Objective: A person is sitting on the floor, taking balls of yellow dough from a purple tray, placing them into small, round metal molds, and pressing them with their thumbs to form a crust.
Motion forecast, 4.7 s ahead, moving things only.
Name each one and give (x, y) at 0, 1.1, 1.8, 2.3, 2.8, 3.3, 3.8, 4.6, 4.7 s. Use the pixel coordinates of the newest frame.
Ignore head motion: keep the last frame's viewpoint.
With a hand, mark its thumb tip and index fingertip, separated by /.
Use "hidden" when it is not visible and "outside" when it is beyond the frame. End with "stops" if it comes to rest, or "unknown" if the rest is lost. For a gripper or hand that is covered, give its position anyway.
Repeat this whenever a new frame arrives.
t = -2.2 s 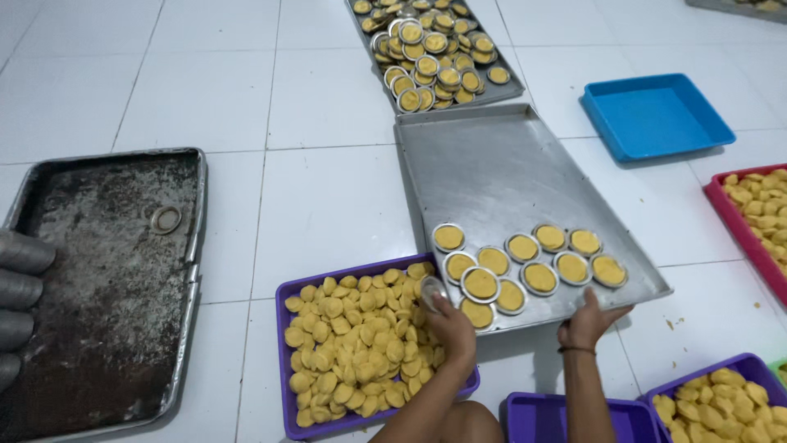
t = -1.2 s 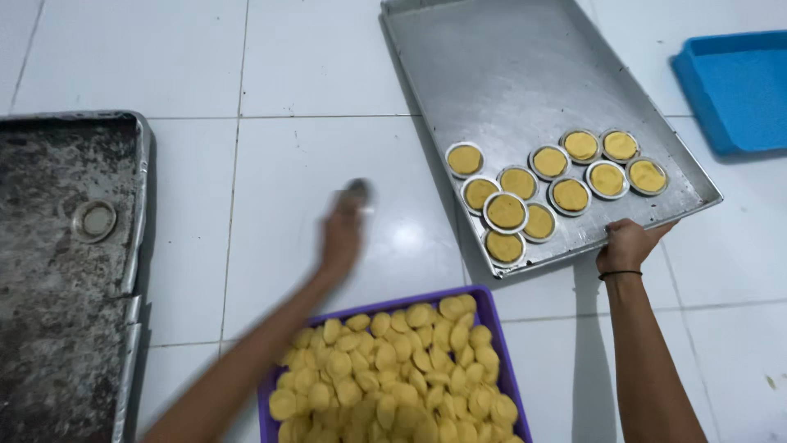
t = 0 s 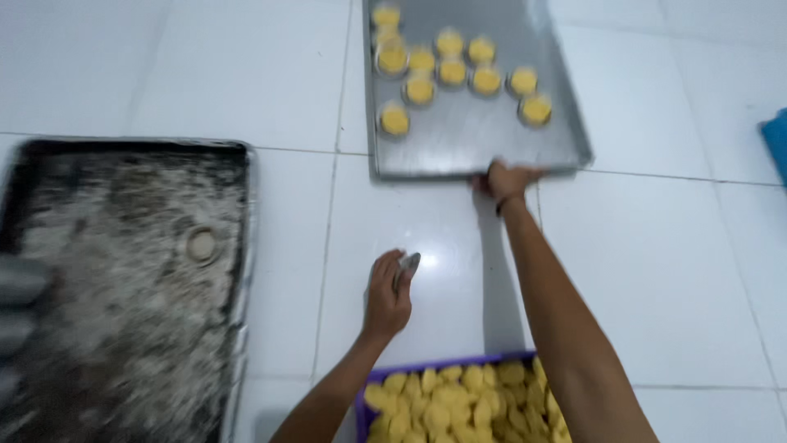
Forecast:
silver baking tray: (473, 80) (416, 240) (416, 240) (416, 240) (416, 240) (416, 240) (416, 240) (380, 256) (381, 268)
purple tray of dough balls: (461, 406) (451, 431) (455, 435) (448, 401) (420, 414) (421, 418) outside (622, 378) (631, 387)
small round metal mold: (408, 266) (320, 392) outside outside outside outside (364, 401) (287, 409) (300, 424)
left hand: (411, 276)/(411, 271) (322, 408)/(318, 399) outside outside outside outside (370, 427)/(371, 421) (285, 435)/(286, 419) outside
right hand: (495, 153)/(551, 163) (432, 397)/(440, 380) outside/(482, 385) outside/(571, 424) outside (536, 411)/(541, 380) outside outside/(530, 436) outside/(511, 435)

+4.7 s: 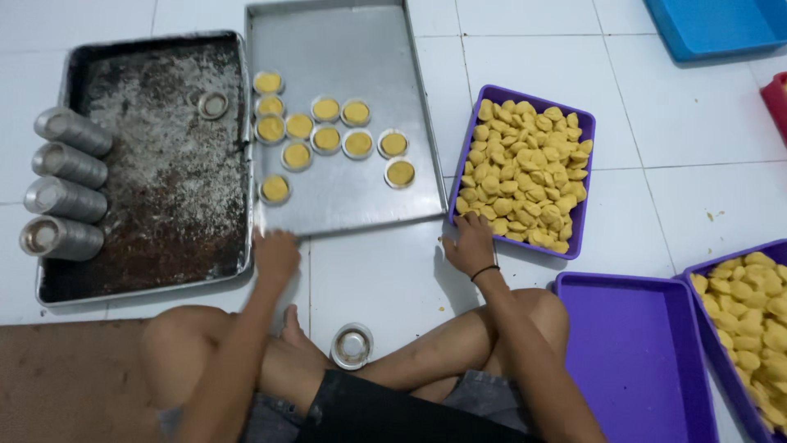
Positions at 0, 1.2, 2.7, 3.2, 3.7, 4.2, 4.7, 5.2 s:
silver baking tray: (342, 113) (348, 180) (343, 188) stops
purple tray of dough balls: (525, 171) (504, 199) stops
small round metal mold: (302, 233) (389, 313) (383, 279) (372, 273) (375, 284) (421, 290) stops
small round metal mold: hidden hidden hidden hidden hidden (360, 277) (380, 283) (376, 281)
yellow dough ball: hidden hidden (384, 279) (373, 274) (378, 288) (422, 290) stops
yellow dough ball: hidden hidden hidden hidden hidden hidden (415, 257) (387, 283)
left hand: (294, 254)/(292, 250) (381, 328)/(385, 318) (389, 282)/(394, 269) (385, 277)/(383, 263) (381, 273)/(380, 274) (379, 274)/(372, 272) (395, 279)/(400, 273) (383, 276)/(390, 271)
right hand: (444, 249)/(453, 230) (446, 281)/(447, 265) (387, 275)/(391, 287) (384, 270)/(389, 262) (386, 283)/(389, 277) (432, 282)/(427, 267) (432, 268)/(426, 247) (382, 295)/(381, 285)

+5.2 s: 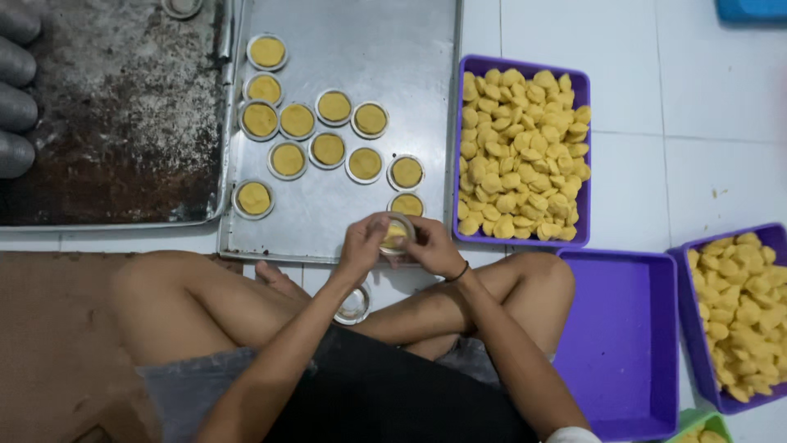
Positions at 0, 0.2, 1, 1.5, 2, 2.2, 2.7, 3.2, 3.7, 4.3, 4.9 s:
short stack of metal molds: (352, 304) (352, 304) (352, 304) (361, 301) (370, 298) (380, 286) (376, 289) stops
yellow dough ball: hidden hidden hidden (473, 196) (471, 186) (466, 183) (448, 192) (413, 211) (383, 236) stops
left hand: (389, 226)/(397, 221) (401, 232)/(407, 222) (393, 248)/(390, 230) (390, 269)/(364, 246) (380, 315)/(362, 282) (386, 294)/(376, 270) (382, 317)/(379, 274) (380, 238)/(367, 226) (375, 226)/(382, 216) (390, 231)/(399, 219) (385, 229)/(390, 213)
right hand: (390, 247)/(389, 235) (403, 229)/(403, 240) (463, 214)/(456, 202) (470, 213)/(480, 201) (463, 197)/(472, 181) (460, 196)/(463, 179) (439, 205)/(447, 186) (409, 229)/(422, 196) (385, 231)/(380, 221) (392, 235)/(387, 211) (386, 238)/(381, 209)

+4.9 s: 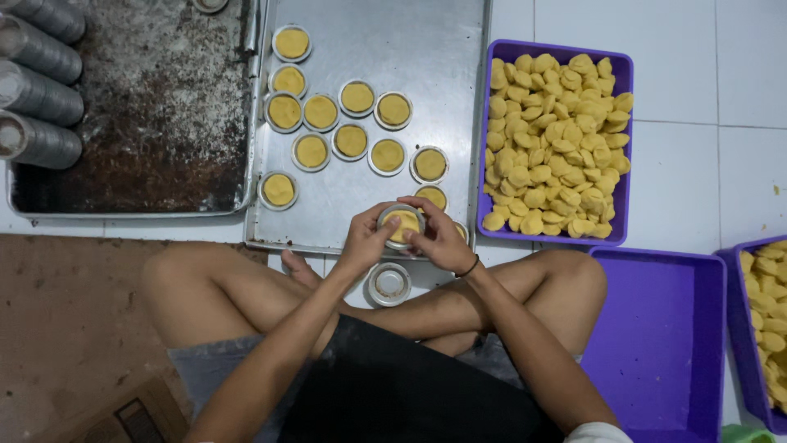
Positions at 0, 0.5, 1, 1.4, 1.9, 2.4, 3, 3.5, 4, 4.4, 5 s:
small round metal mold: (401, 226) (374, 208) (391, 228) (393, 237) (385, 230) (375, 232) hidden hidden hidden hidden hidden
small round metal mold: hidden hidden hidden hidden hidden (333, 206) (392, 225) (403, 219) (392, 220) (394, 220) (377, 228)
yellow dough ball: (401, 226) (374, 208) (391, 228) (395, 238) (385, 230) (374, 232) hidden hidden hidden hidden hidden
yellow dough ball: hidden hidden hidden hidden hidden hidden hidden (407, 219) (392, 221) (394, 220) (377, 228)
left hand: (403, 225)/(408, 208) (382, 220)/(369, 194) (380, 207)/(392, 211) (398, 216)/(404, 224) (381, 204)/(385, 217) (344, 202)/(332, 201) (407, 226)/(409, 218) (396, 213)/(405, 202) (403, 225)/(406, 208) (408, 227)/(408, 208) (353, 199)/(350, 198)
right hand: (403, 234)/(400, 205) (420, 231)/(425, 210) (410, 226)/(413, 209) (403, 228)/(409, 224) (398, 227)/(401, 226) (382, 232)/(382, 226) (506, 191)/(519, 179) (412, 226)/(422, 214) (395, 225)/(403, 237) (403, 214)/(411, 223) (385, 225)/(396, 225)

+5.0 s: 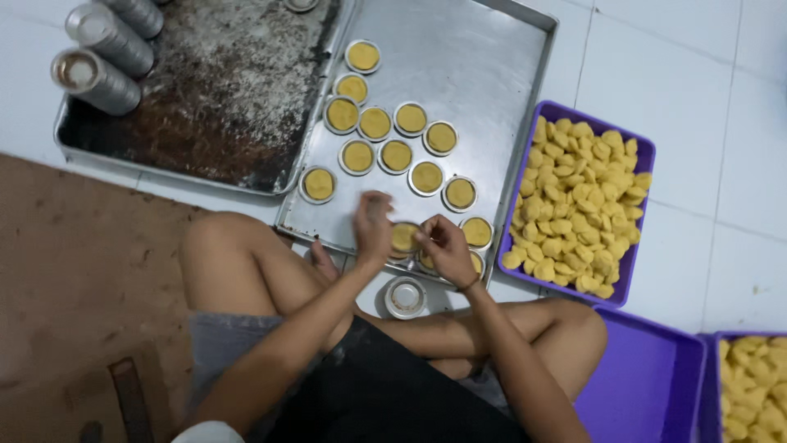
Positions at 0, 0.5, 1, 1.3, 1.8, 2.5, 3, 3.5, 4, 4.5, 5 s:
small round metal mold: (403, 239) (400, 242) (365, 234) stops
small round metal mold: (374, 210) (350, 198) (404, 224) (433, 231) (433, 234) (431, 237) (404, 234) (367, 200) (331, 189) (326, 179) (322, 182)
dough-filled metal mold: (317, 185) (317, 185) (317, 185) (317, 185) (317, 185) (317, 185) (317, 185) (318, 193) (315, 214) (311, 215) (308, 216)
yellow dough ball: (403, 239) (400, 242) (365, 234) stops
yellow dough ball: hidden hidden hidden (488, 225) (433, 235) (431, 237) (403, 232) (367, 200) (331, 189) (326, 179) (322, 182)
left hand: (391, 207)/(389, 205) (356, 197)/(348, 193) (405, 217)/(411, 214) (429, 221)/(440, 215) (434, 231)/(443, 219) (432, 229)/(436, 218) (403, 215)/(404, 217) (336, 237)/(332, 195) (336, 250)/(330, 231) (352, 223)/(335, 199) (406, 287)/(413, 251)
right hand: (417, 238)/(427, 239) (396, 243)/(393, 230) (521, 239)/(534, 235) (481, 237)/(492, 227) (440, 236)/(434, 230) (433, 243)/(430, 240) (404, 259)/(404, 235) (363, 227)/(369, 207) (330, 225)/(321, 194) (508, 247)/(512, 229) (518, 222)/(519, 209)

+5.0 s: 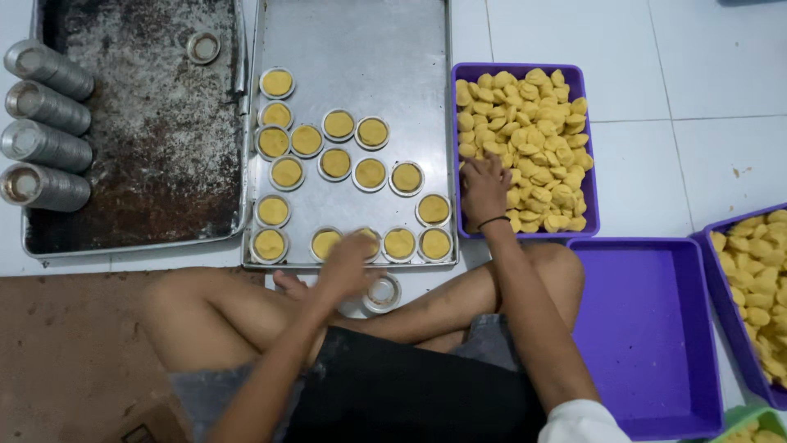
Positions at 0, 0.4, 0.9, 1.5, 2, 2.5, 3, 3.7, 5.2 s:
small round metal mold: hidden hidden hidden (370, 235) (379, 239) (364, 237) (317, 211) (299, 211) (299, 211)
yellow dough ball: hidden (475, 157) (428, 192) (370, 236) (375, 238) (363, 238) (316, 211) (299, 211) (299, 211)
left hand: (376, 280)/(373, 245) (376, 319)/(392, 280) (397, 304)/(392, 296) (369, 234)/(373, 222) (388, 247)/(389, 221) (359, 225)/(372, 223) (389, 287)/(385, 283) (387, 289)/(394, 273) (362, 235)/(371, 236)
right hand: (466, 185)/(463, 173) (475, 167)/(482, 160) (473, 175)/(479, 195) (374, 245)/(387, 196) (382, 229)/(390, 248) (371, 254)/(350, 229) (325, 221)/(315, 213) (348, 226)/(337, 213) (375, 241)/(374, 218)

